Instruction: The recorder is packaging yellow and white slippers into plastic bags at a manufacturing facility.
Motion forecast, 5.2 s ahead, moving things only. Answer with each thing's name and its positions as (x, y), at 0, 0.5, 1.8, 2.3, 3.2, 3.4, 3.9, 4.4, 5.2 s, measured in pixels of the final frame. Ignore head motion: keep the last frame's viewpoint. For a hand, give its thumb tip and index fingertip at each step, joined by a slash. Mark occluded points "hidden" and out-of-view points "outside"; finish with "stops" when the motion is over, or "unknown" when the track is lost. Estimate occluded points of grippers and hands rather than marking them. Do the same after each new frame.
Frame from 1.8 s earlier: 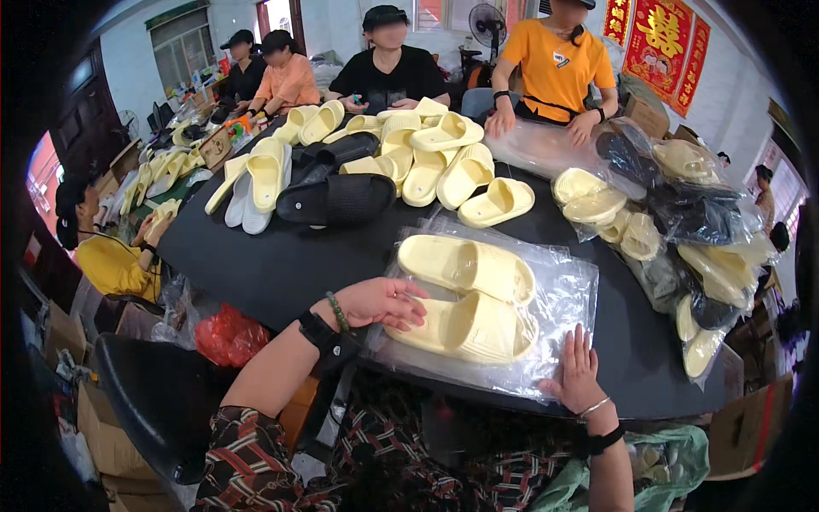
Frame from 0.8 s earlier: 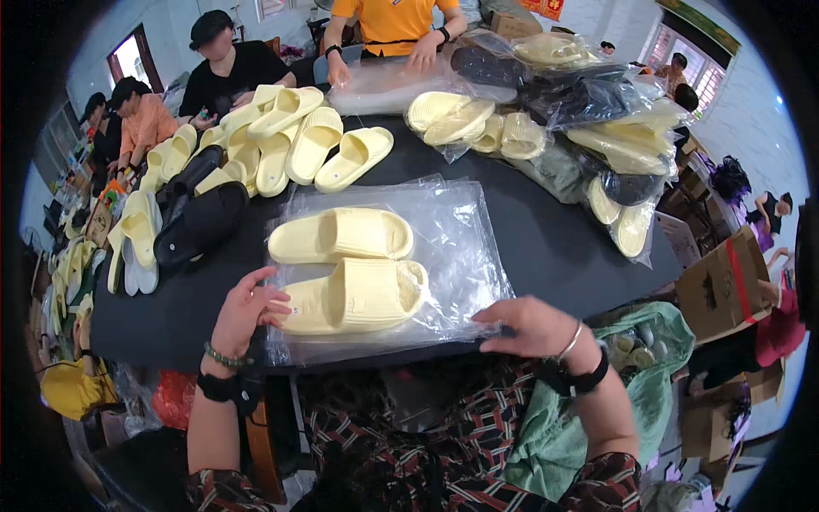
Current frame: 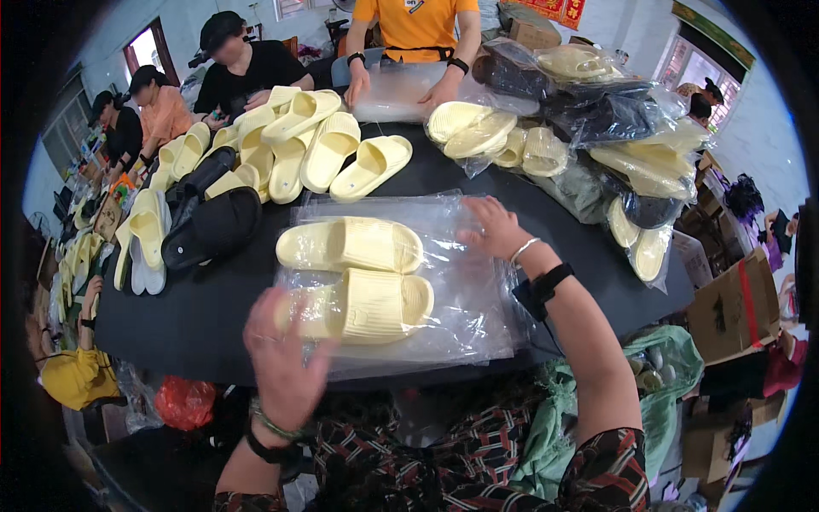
pair of yellow slippers: (354, 278) (354, 278) (354, 278) (354, 278) (373, 281) (379, 274) (238, 286) (390, 257) (312, 305)
left hand: (336, 351)/(317, 298) (469, 371)/(484, 346) (305, 308)/(308, 297) (317, 297)/(331, 259) (362, 271)/(362, 249) (379, 266)/(382, 241) (223, 272)/(225, 260) (384, 232)/(382, 224) (317, 300)/(297, 285)
right hand: (461, 241)/(466, 204) (475, 221)/(472, 215) (479, 341)/(479, 249) (477, 348)/(473, 262) (464, 347)/(461, 261) (462, 344)/(460, 258) (471, 349)/(466, 262) (478, 351)/(470, 264) (490, 349)/(484, 259)

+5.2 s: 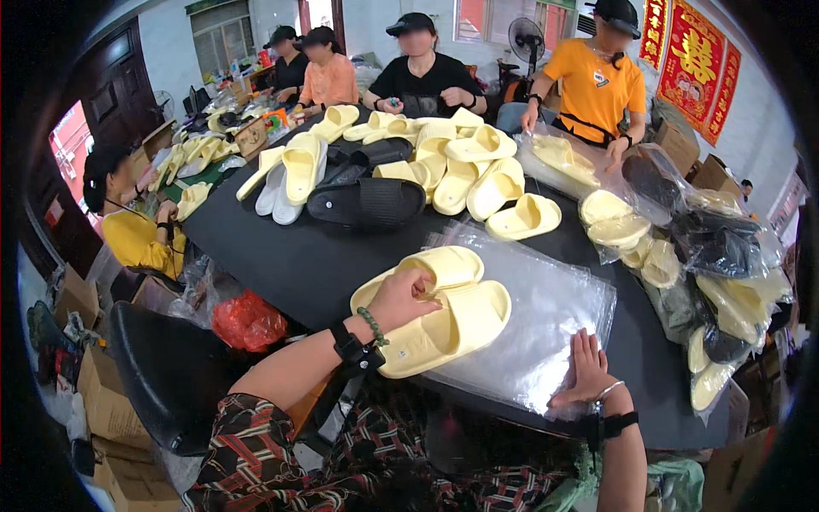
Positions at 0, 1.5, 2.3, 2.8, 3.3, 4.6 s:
pair of yellow slippers: (435, 307) (360, 147) stops
green woven sack: (640, 489) (640, 489) (640, 489) outside outside hidden
left hand: (439, 306)/(427, 285) (492, 402)/(505, 361) (490, 402)/(513, 369) (488, 396)/(507, 363) unknown
right hand: (551, 412)/(580, 336) (548, 403)/(575, 332) (622, 421)/(646, 406) outside outside (650, 351)/(652, 333)

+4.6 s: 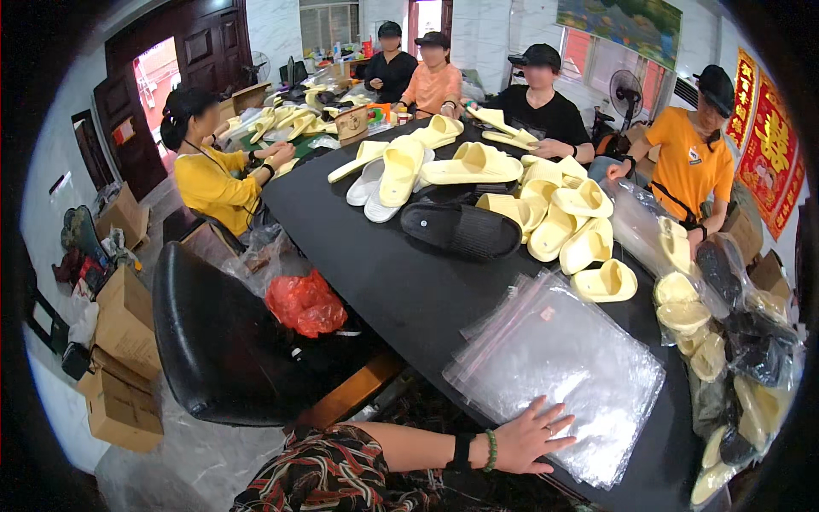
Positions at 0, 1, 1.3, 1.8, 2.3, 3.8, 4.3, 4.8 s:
pair of white slippers: hidden hidden (698, 367) (540, 349) (541, 351) (556, 363) stops
clear plastic bag: hidden (711, 471) (697, 346) (560, 353) (564, 371) (576, 376) stops
left hand: (550, 469)/(575, 435) (557, 472)/(578, 438) (555, 469)/(577, 435) (555, 476)/(580, 441) (549, 470)/(573, 440) (532, 438)/(546, 429) (567, 297)/(558, 311) (580, 298)/(580, 303)
right hand: (675, 437)/(681, 420) (743, 400)/(740, 385) (751, 380)/(746, 366) (620, 389)/(632, 372) (626, 391)/(651, 370) (572, 435)/(614, 409) (574, 438)/(617, 414) (606, 443)/(651, 384)

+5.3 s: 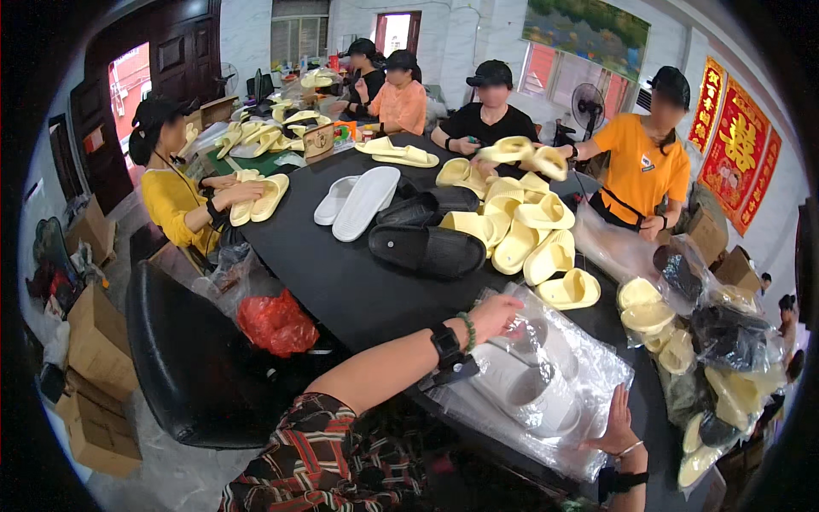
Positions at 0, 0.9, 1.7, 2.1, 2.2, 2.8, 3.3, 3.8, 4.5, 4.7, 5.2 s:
pair of white slippers: (525, 367) (542, 375) (499, 252) (573, 398) (569, 394) (524, 385) (474, 281) (427, 176) stops
left hand: (518, 307)/(522, 309) (522, 368)/(542, 350) (488, 248)/(495, 226) (571, 397)/(573, 376) (572, 395)/(570, 375) (525, 389)/(529, 367) (485, 285)/(478, 266) (482, 258)/(482, 230) (514, 433)/(531, 403) (524, 440)/(543, 405) (526, 457)/(543, 428)
right hand: (576, 456)/(619, 390) (545, 471)/(589, 411) (532, 480)/(589, 425) (521, 480)/(577, 435) (522, 479)/(580, 435) (528, 483)/(587, 437) (528, 486)/(585, 440) (525, 486)/(583, 441) (525, 481)/(582, 437) (524, 482)/(581, 436) (533, 480)/(585, 436)

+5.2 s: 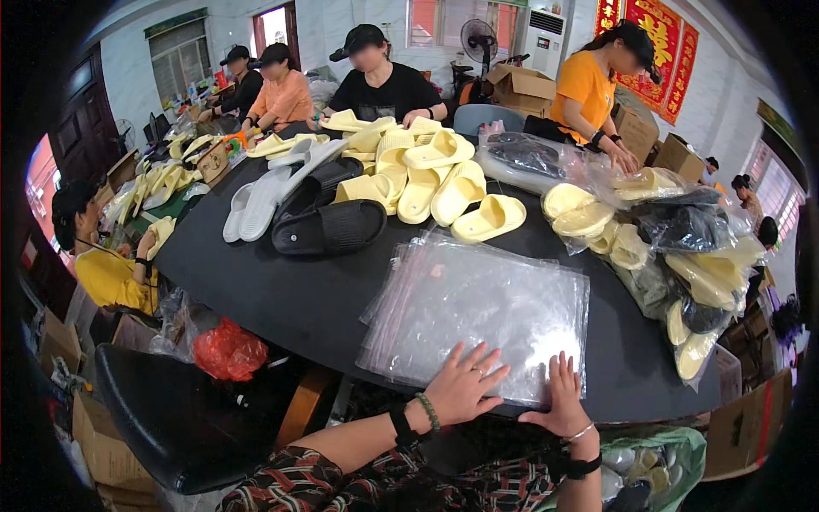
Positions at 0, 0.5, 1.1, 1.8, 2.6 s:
bagged pair of black slippers: (633, 495) (628, 499) (623, 502) outside (743, 407)
left hand: (501, 399)/(508, 365) (482, 391)/(498, 361) (476, 388)/(485, 356) (476, 386)/(486, 354) (495, 399)/(502, 380)
right hand: (521, 419)/(558, 360) (641, 460)/(648, 454) (622, 493)/(641, 494) outside/(616, 508) unknown

